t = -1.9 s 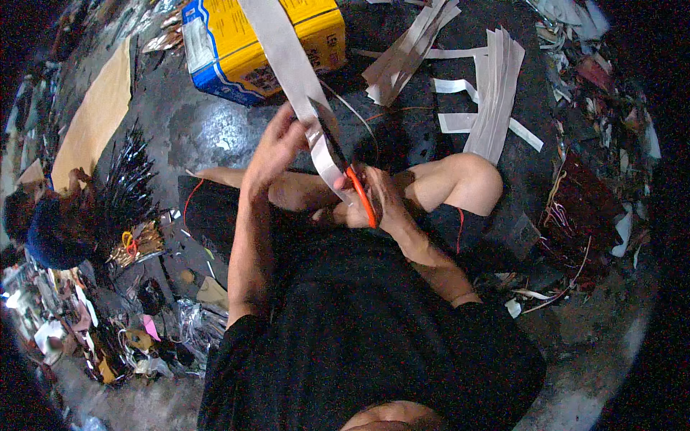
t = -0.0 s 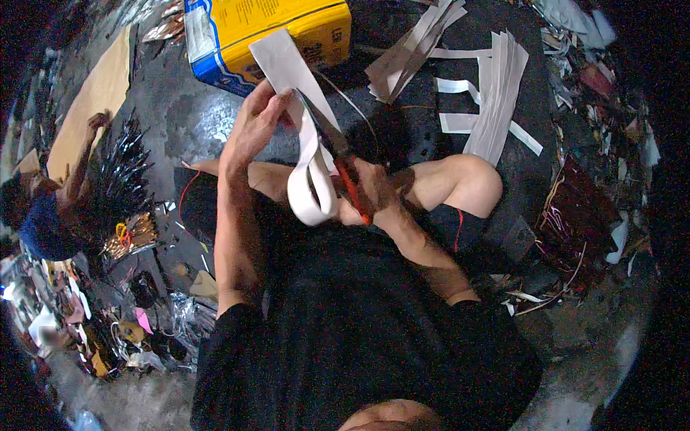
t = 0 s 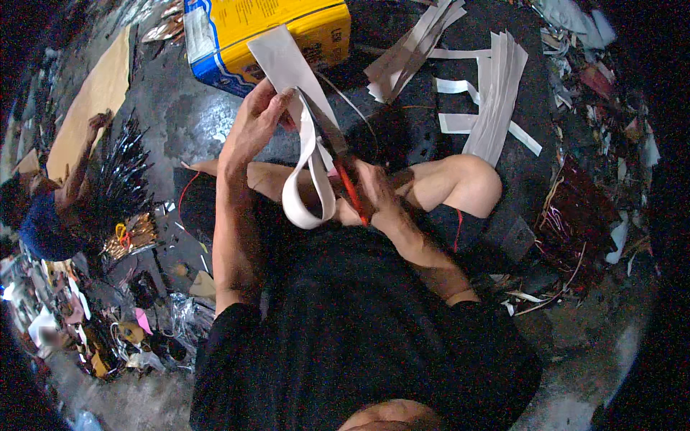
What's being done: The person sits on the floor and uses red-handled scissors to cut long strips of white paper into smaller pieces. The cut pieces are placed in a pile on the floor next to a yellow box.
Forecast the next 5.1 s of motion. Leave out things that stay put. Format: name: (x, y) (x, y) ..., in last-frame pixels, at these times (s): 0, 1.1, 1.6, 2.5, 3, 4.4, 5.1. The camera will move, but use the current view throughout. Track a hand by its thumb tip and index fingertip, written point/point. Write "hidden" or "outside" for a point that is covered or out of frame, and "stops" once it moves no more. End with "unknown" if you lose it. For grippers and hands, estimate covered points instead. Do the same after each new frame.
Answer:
red-handled scissors: (337, 162) (330, 138) (418, 113) (524, 95) (497, 167) stops
long white paper strip: (308, 119) (318, 134) (358, 123) (403, 52) (398, 65) (481, 118) (481, 118)
glossy dark red sheet: (577, 221) (577, 221) (577, 221) (577, 221) (577, 221) (586, 238) (551, 235)
left hand: (291, 90)/(298, 90) (305, 82)/(308, 70) (357, 71)/(358, 71) (389, 78)/(392, 65) (403, 76)/(398, 72) (536, 199)/(537, 196) (514, 202)/(513, 201)
right hand: (341, 189)/(339, 171) (319, 183)/(326, 151) (387, 134)/(390, 114) (504, 95)/(512, 93) (495, 165)/(500, 166) (578, 231)/(584, 229) (528, 228)/(531, 226)

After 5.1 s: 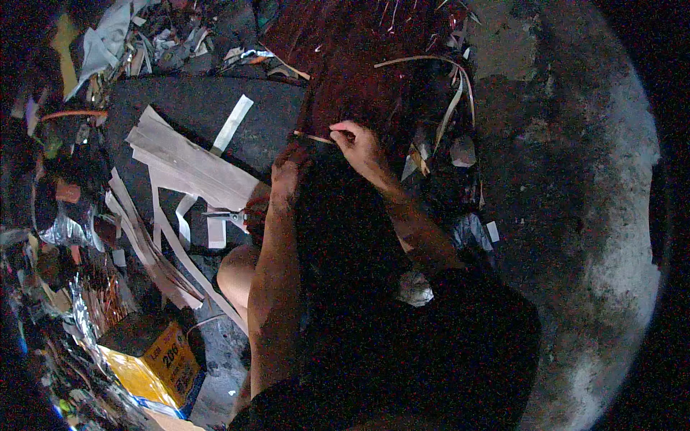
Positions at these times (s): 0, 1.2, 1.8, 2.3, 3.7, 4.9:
glossy dark red sheet: (356, 81) (355, 74) (346, 72) (345, 71) (349, 75) (351, 78)
left hand: (303, 152)/(305, 146) (319, 142)/(323, 140) (321, 137)/(316, 139) (323, 138)/(322, 138) (326, 138)/(323, 135) (322, 133)/(316, 138)

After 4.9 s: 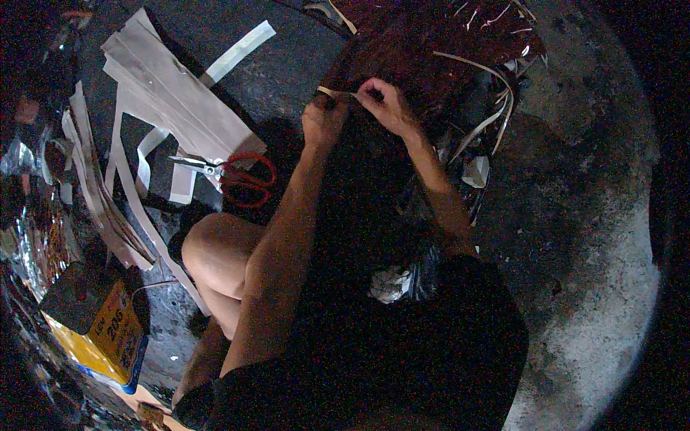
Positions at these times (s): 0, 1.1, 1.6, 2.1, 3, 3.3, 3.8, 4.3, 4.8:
red-handled scissors: (219, 170) (223, 162) (225, 175) (248, 125) (143, 259) (131, 257) (137, 326) (190, 355) (196, 352)
long white paper strip: (147, 228) (149, 205) (24, 226) (62, 212) (127, 259) stops
long white paper strip: hidden hidden hidden hidden (93, 206) (23, 231) (79, 385) (106, 366) (116, 373)
left hand: (346, 99)/(335, 102) (182, 278)/(174, 281) (27, 297)/(19, 279) (94, 263)/(94, 257) (80, 225)/(112, 197) (16, 241)/(20, 238) (95, 392)/(88, 380) (143, 366)/(147, 357) (153, 374)/(154, 366)
right hand: (360, 96)/(361, 94) (236, 167)/(234, 155) (243, 176)/(249, 158) (256, 125)/(254, 121) (123, 244)/(125, 207) (125, 253)/(127, 231) (146, 320)/(144, 310) (205, 359)/(202, 341) (218, 358)/(202, 341)

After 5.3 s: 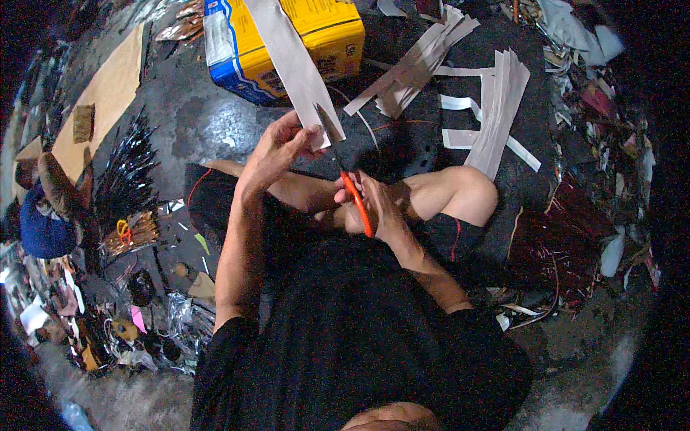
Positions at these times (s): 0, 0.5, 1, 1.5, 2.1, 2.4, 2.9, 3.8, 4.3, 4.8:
red-handled scissors: (345, 178) (343, 179) (346, 178) (349, 175) (349, 180) (346, 169) (342, 159) (343, 146) (343, 148) (342, 135)
long white paper strip: (293, 65) (302, 80) (313, 90) (323, 94) (321, 109) (326, 109) (325, 111) (332, 102) (323, 118) (339, 130)
left hand: (314, 124)/(321, 120) (314, 130)/(318, 122) (320, 137)/(325, 127) (325, 135)/(330, 133) (312, 114)/(318, 112) (321, 125)/(325, 119) (318, 121)/(319, 107) (312, 84)/(319, 78) (294, 62)/(303, 58) (313, 67)/(318, 58)
right hand: (349, 197)/(342, 187) (341, 206)/(342, 190) (347, 198)/(346, 192) (350, 191)/(349, 184) (346, 210)/(347, 191) (343, 192)/(343, 183) (341, 192)/(344, 174) (338, 170)/(339, 154) (344, 173)/(342, 154) (337, 160)/(340, 144)

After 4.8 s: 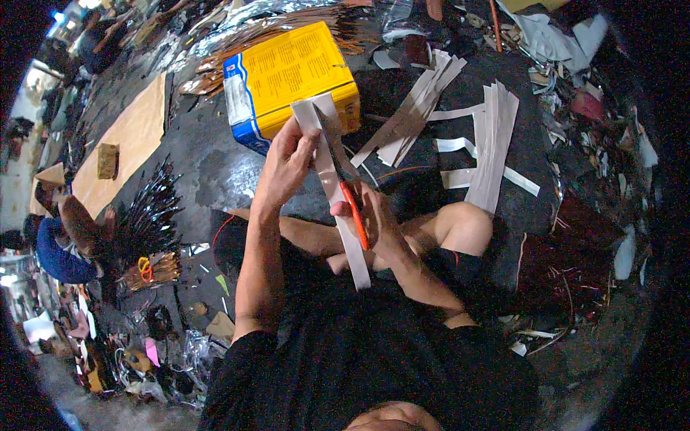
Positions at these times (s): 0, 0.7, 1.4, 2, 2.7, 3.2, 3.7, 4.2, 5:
red-handled scissors: (344, 185) (423, 177) (504, 175) (504, 186) outside (370, 173) (360, 222) (357, 227) (355, 219)
long white paper strip: (331, 181) (431, 161) (436, 107) (405, 113) stops
long white paper strip: hidden hidden (494, 151) (494, 146) outside (302, 92) (306, 109) (309, 116) (317, 131)
left hand: (315, 129)/(320, 121) (408, 131)/(389, 87) (378, 159)/(376, 148) (373, 191)/(373, 181) (354, 176)/(358, 165) (324, 160)/(326, 162) (326, 168)/(330, 172) (326, 173)/(331, 171) (332, 182)/(338, 178)
right hand: (340, 206)/(343, 193) (395, 186)/(408, 163) (506, 173)/(508, 173) (501, 189)/(507, 187) outside (368, 146)/(357, 152) (366, 249)/(360, 229) (357, 249)/(356, 237) (351, 235)/(351, 231)

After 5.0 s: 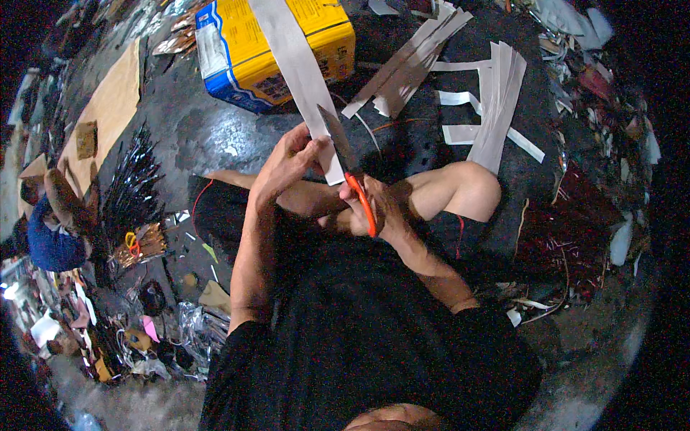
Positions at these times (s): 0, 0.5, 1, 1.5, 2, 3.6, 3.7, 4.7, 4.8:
red-handled scissors: (349, 178) (349, 176) (351, 174) (349, 171) (346, 166) (340, 164) (338, 161) (345, 149) (375, 148)
long white paper strip: (304, 78) (309, 88) (317, 101) (321, 116) (319, 122) (307, 121) (304, 119) (313, 127) (303, 133)
left hand: (323, 136)/(329, 131) (323, 134)/(327, 128) (323, 128)/(326, 119) (316, 116)/(321, 111) (310, 105)/(315, 105) (291, 78)/(297, 70) (291, 72)/(298, 68) (310, 81)/(315, 73) (306, 69)/(307, 62)
right hand: (346, 196)/(345, 191) (350, 194)/(346, 190) (351, 187)/(345, 188) (350, 189)/(345, 183) (346, 182)/(343, 177) (329, 209)/(338, 175) (330, 204)/(337, 172) (353, 165)/(346, 158) (386, 154)/(369, 149)

